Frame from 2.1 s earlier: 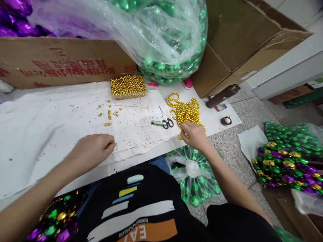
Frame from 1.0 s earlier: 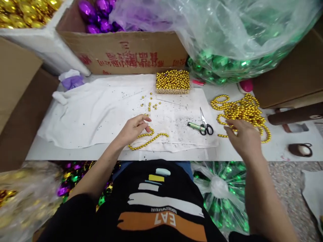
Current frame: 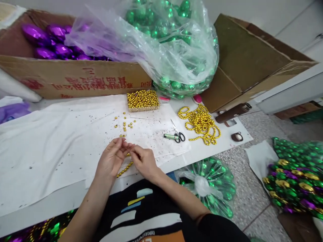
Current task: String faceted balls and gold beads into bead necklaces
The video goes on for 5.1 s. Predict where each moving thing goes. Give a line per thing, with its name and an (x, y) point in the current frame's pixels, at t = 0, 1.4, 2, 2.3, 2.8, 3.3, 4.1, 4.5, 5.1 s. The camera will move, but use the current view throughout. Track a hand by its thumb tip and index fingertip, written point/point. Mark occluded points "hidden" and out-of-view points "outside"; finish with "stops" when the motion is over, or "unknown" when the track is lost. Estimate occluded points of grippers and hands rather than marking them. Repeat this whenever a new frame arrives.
short gold bead strand: (124, 170) (130, 159) stops
white thread: (126, 143) (136, 132) (140, 136) (150, 136) (143, 140) (140, 138) (144, 137) (147, 136) (145, 138)
left hand: (124, 139)/(124, 140) (125, 138)/(127, 141) (140, 136)/(141, 141) (139, 137)/(139, 143) (142, 141)/(142, 145) (140, 134)/(145, 138) (146, 133)/(142, 136) stops
right hand: (130, 153)/(129, 158) (144, 124)/(144, 126) (142, 131)/(144, 132) (161, 123)/(161, 124) (144, 138)/(144, 141) (146, 141)/(142, 145) (146, 135)/(147, 138) (150, 135)/(148, 136) (147, 138)/(144, 141)

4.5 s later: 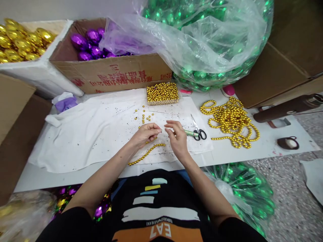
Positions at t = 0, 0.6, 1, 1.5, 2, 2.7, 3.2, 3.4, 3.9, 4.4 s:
short gold bead strand: (144, 156) (144, 156) (144, 156) (144, 156) (144, 156) (156, 146) (139, 157) (140, 156) (133, 148) (142, 143)
white thread: (163, 129) (161, 131) (163, 133) (165, 136) (168, 133) (166, 134) (168, 144) (174, 146) (183, 153) (180, 154)
left hand: (163, 130)/(159, 132) (162, 129)/(160, 131) (163, 134)/(162, 135) (162, 136)/(166, 137) (163, 135)/(163, 138) (156, 139)/(155, 143) (124, 147)/(124, 151) (126, 149)/(124, 144) (165, 160)/(162, 167) (140, 163)/(139, 163)
right hand: (166, 128)/(164, 129) (163, 131)/(159, 134) (166, 133)/(163, 134) (167, 135)/(164, 138) (177, 127)/(178, 128) (176, 123)/(177, 128) (174, 142)/(172, 145) (176, 145)/(174, 148) (208, 142)/(203, 142) (232, 131)/(226, 132)

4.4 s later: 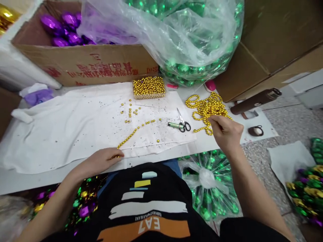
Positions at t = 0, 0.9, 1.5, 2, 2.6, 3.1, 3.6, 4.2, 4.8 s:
short gold bead strand: (129, 136) (131, 134) (131, 142) (137, 130) (128, 153) (144, 150) (144, 150) (142, 151) (138, 151)
black-handled scissors: (183, 123) (183, 123) (183, 123) (183, 123) (183, 123) (183, 123) (180, 119) (188, 119) (188, 120)
white thread: (164, 143) (168, 144) (166, 143) (158, 144) (157, 134) (168, 140) (166, 141) (167, 140) (165, 142)
left hand: (125, 155)/(125, 156) (140, 151)/(139, 159) (119, 149)/(118, 157) (140, 138)/(142, 144) (148, 135)/(150, 131) (156, 132)/(154, 134) (153, 130)/(151, 132) (151, 130)/(149, 133) (148, 130)/(146, 133)
right hand: (209, 119)/(205, 120) (232, 114)/(214, 121) (251, 105)/(252, 112) (170, 127)/(167, 124) (168, 122)/(170, 126) (185, 120)/(183, 121) (187, 126)/(185, 120) (194, 120)/(192, 117) (193, 125)/(191, 121)

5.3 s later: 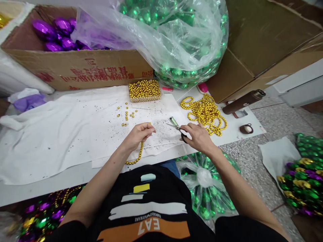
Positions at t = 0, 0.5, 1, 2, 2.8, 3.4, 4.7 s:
short gold bead strand: (140, 153) (145, 152) (144, 153) (141, 153) (141, 144) (142, 137) (139, 128)
black-handled scissors: (180, 131) (172, 132) (175, 131) (186, 125) stops
long beading needle: (142, 109) (142, 109) (142, 109) (142, 109) (142, 109) (142, 109) (165, 101)
white thread: (167, 141) (167, 139) (166, 141) (167, 143) (160, 143) (126, 130) (170, 108)
left hand: (156, 129)/(154, 132) (162, 134)/(160, 137) (160, 137)/(157, 140) (151, 133)/(150, 136) (146, 132)/(146, 135) (71, 119)/(64, 120) (164, 103)/(164, 103)
right hand: (183, 134)/(181, 129) (176, 137)/(175, 132) (180, 134)/(178, 132) (191, 129)/(190, 125) (173, 127)/(170, 116) (173, 128)/(171, 132) (174, 113)/(174, 117)

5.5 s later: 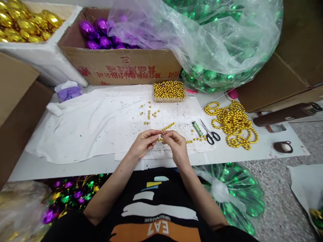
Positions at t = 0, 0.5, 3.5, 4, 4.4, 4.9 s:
short gold bead strand: (168, 128) (168, 128) (168, 128) (168, 128) (184, 125) (183, 125)
long beading needle: (160, 133) (159, 135) hidden (146, 106) (133, 134) (132, 140)
white thread: (164, 134) (162, 136) (281, 81) (177, 107) (191, 106) (162, 136)
right hand: (163, 135)/(163, 139) (162, 136)/(161, 140) (312, 37)/(315, 37) (191, 105)/(191, 111) (197, 97)/(198, 100) (163, 132)/(163, 136)

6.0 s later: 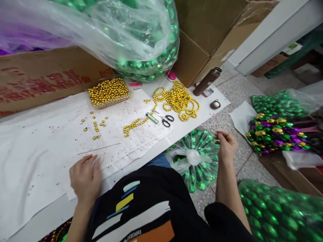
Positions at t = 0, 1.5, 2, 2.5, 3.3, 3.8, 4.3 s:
green faceted ball: hidden hidden hidden hidden (164, 144) (140, 145) (137, 147)
green faceted ball: hidden hidden hidden hidden (160, 162) (138, 167) (137, 169)
clear bag of green balls: (194, 160) (194, 160) (194, 160) (194, 160) (194, 160) (198, 153) (202, 154)
left hand: (98, 162)/(98, 153) (96, 167)/(84, 157) (96, 168)/(87, 160) (151, 153)/(150, 147) (162, 145)/(162, 141) (136, 147)/(143, 149) (133, 150)/(140, 148)

